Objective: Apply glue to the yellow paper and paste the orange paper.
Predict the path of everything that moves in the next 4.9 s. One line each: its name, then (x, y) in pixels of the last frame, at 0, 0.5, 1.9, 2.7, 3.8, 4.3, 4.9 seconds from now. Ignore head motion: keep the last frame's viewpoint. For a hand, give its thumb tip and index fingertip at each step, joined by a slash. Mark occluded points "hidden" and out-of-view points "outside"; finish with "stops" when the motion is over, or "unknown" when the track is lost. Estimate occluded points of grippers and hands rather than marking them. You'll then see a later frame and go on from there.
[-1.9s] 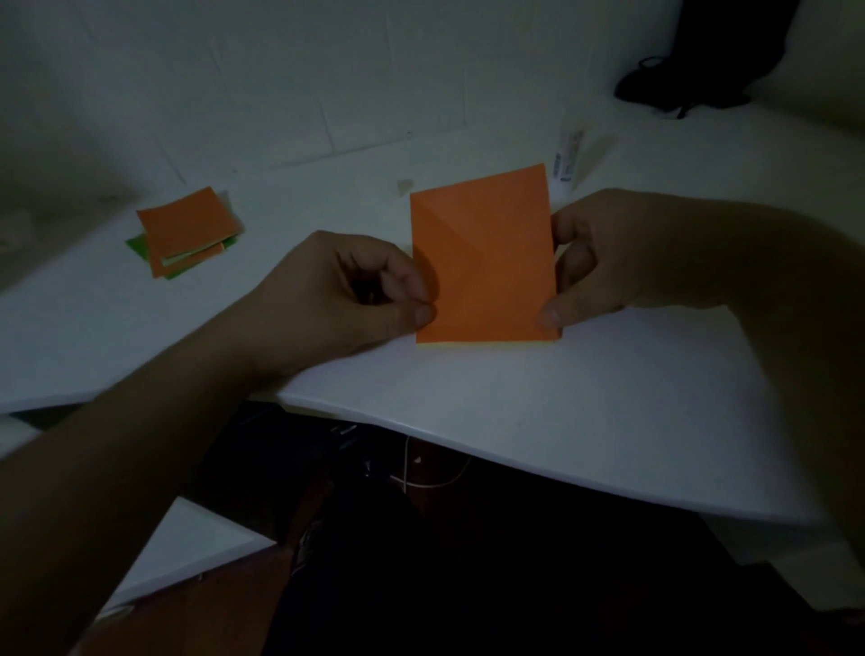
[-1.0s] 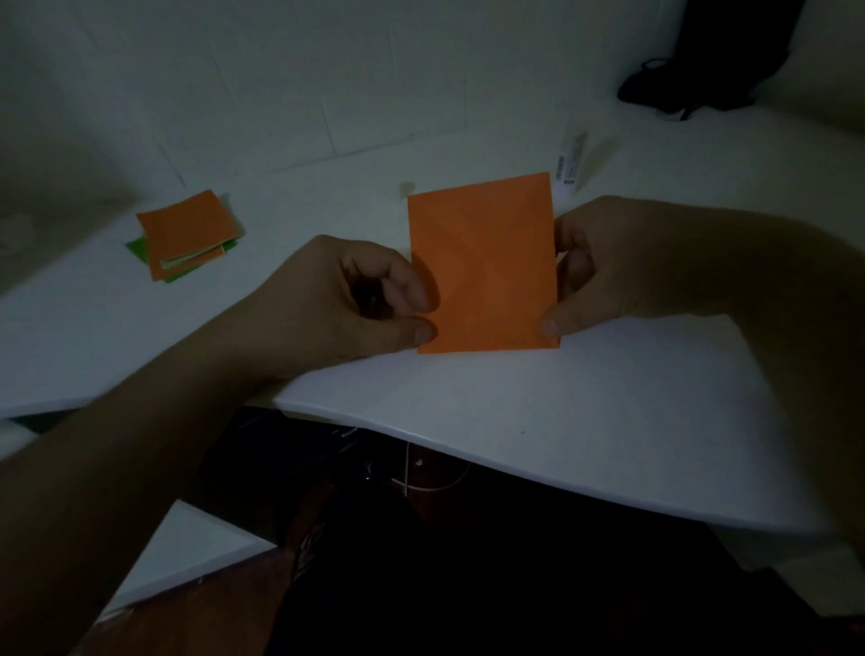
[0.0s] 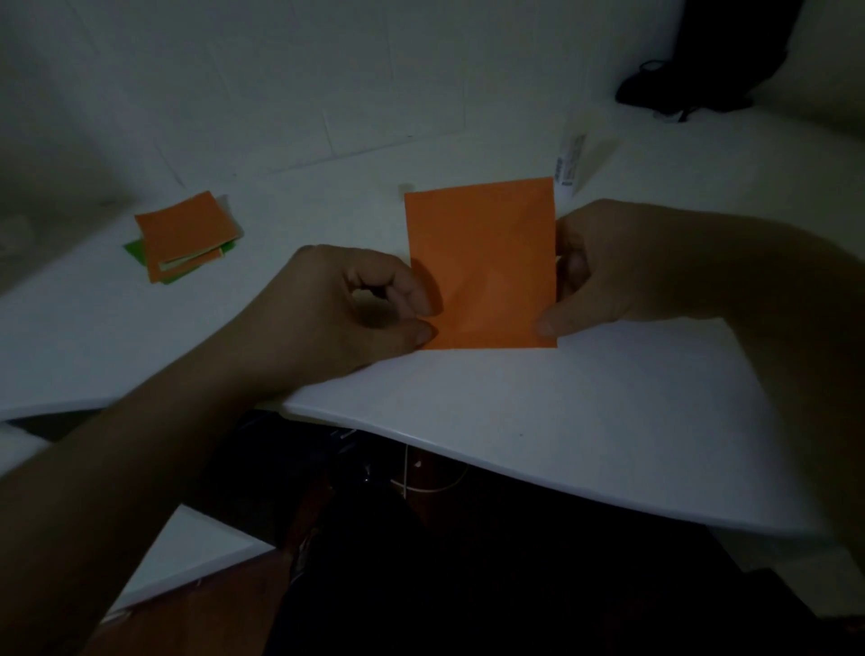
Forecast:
left hand: (429, 337)/(429, 318) (428, 334)/(428, 311) (430, 337)/(433, 313) (434, 338)/(434, 314) (433, 339)/(438, 308) (433, 340)/(450, 287) (445, 322)/(454, 280)

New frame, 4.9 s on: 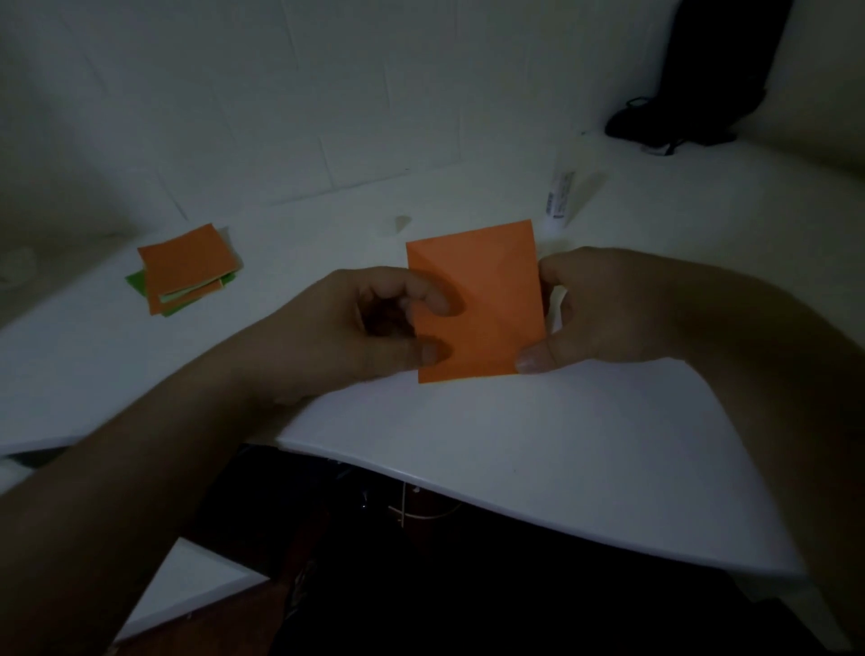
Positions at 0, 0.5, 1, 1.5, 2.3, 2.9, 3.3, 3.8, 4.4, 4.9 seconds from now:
orange paper with yellow backing: (476, 304) (473, 305) (472, 304) (471, 296) (479, 214) (509, 151) (514, 158) (502, 150) (524, 175) (520, 171)
left hand: (439, 357)/(447, 316) (455, 375)/(451, 329) (450, 377)/(447, 327) (455, 368)/(458, 303) (422, 263)/(429, 232) (514, 238)/(495, 210) (515, 233)/(515, 222) (494, 223)/(497, 236) (520, 223)/(522, 231) (471, 205)/(499, 236)
right hand: (517, 364)/(525, 323) (516, 369)/(531, 318) (451, 373)/(527, 271) (548, 358)/(542, 264) (523, 258)/(534, 205) (535, 195)/(569, 170) (511, 216)/(509, 221) (561, 183)/(555, 199) (526, 208)/(519, 206) (568, 179)/(540, 205)

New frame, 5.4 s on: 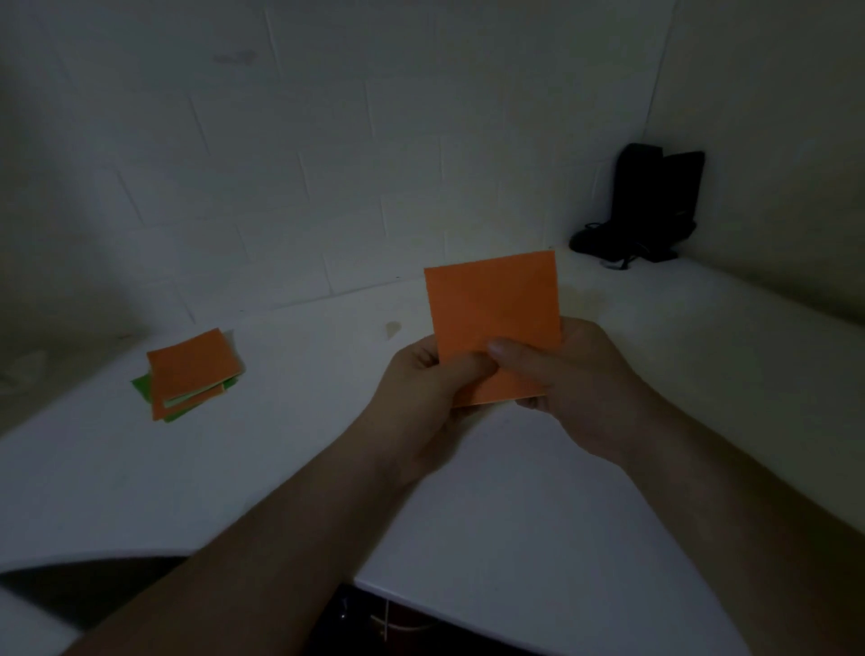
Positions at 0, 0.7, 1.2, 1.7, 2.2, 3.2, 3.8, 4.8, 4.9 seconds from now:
orange paper with yellow backing: (496, 327) (497, 328) (494, 349) (499, 354) (507, 365) (511, 380) (514, 393) (169, 339) (164, 357)
left hand: (495, 365)/(504, 350) (459, 323)/(486, 342) (481, 344)/(496, 343) (495, 357)/(496, 339) (455, 321)/(480, 373) (483, 339)/(485, 352) (458, 316)/(464, 376) (145, 349)/(100, 313) (141, 362)/(107, 329)
right hand: (495, 340)/(488, 329) (538, 297)/(518, 321) (504, 329)/(491, 328) (503, 338)/(497, 324) (532, 303)/(509, 339) (523, 308)/(508, 333) (539, 297)/(518, 349) (213, 339)/(233, 322) (213, 355)/(229, 341)

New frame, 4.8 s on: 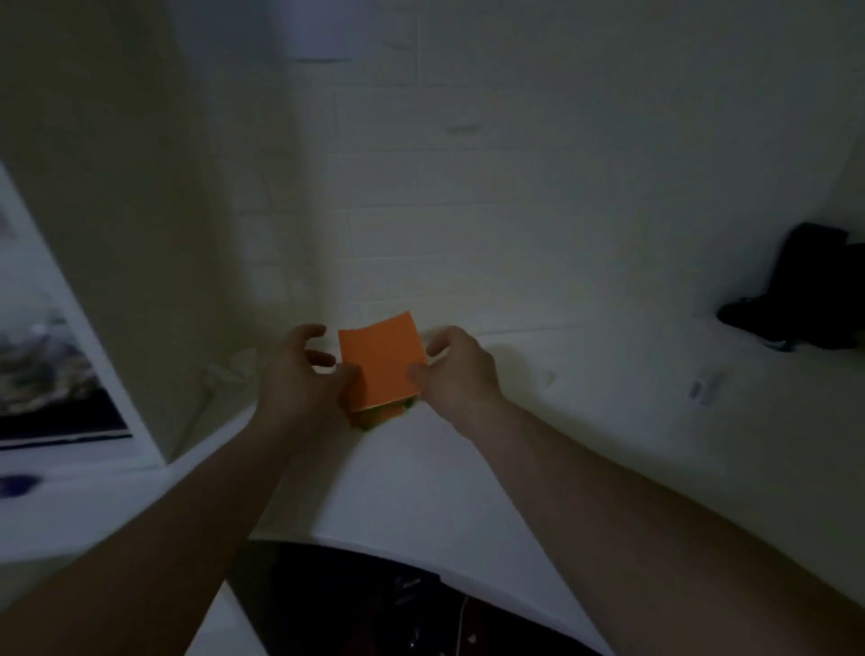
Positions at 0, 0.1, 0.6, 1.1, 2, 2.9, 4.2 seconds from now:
orange paper with yellow backing: (383, 361) (372, 375) (394, 382) stops
white glue stick: (704, 385) (704, 385) (704, 385) (704, 385) (667, 356) (665, 363) (656, 373)
translucent glue stick cap: (545, 379) (545, 379) (556, 374) (567, 369) (607, 333) (620, 345) (654, 349)
left hand: (354, 365)/(323, 328) (346, 375)/(324, 342) (376, 358)/(386, 352) (585, 374)/(583, 358) (607, 326)/(629, 336) (626, 339)/(632, 339) (652, 403)/(642, 390)
right hand: (410, 365)/(427, 353) (401, 378)/(417, 368) (541, 373)/(534, 365) (750, 361)/(779, 350) (647, 354)/(650, 354) (641, 365)/(652, 355) (637, 376)/(652, 369)

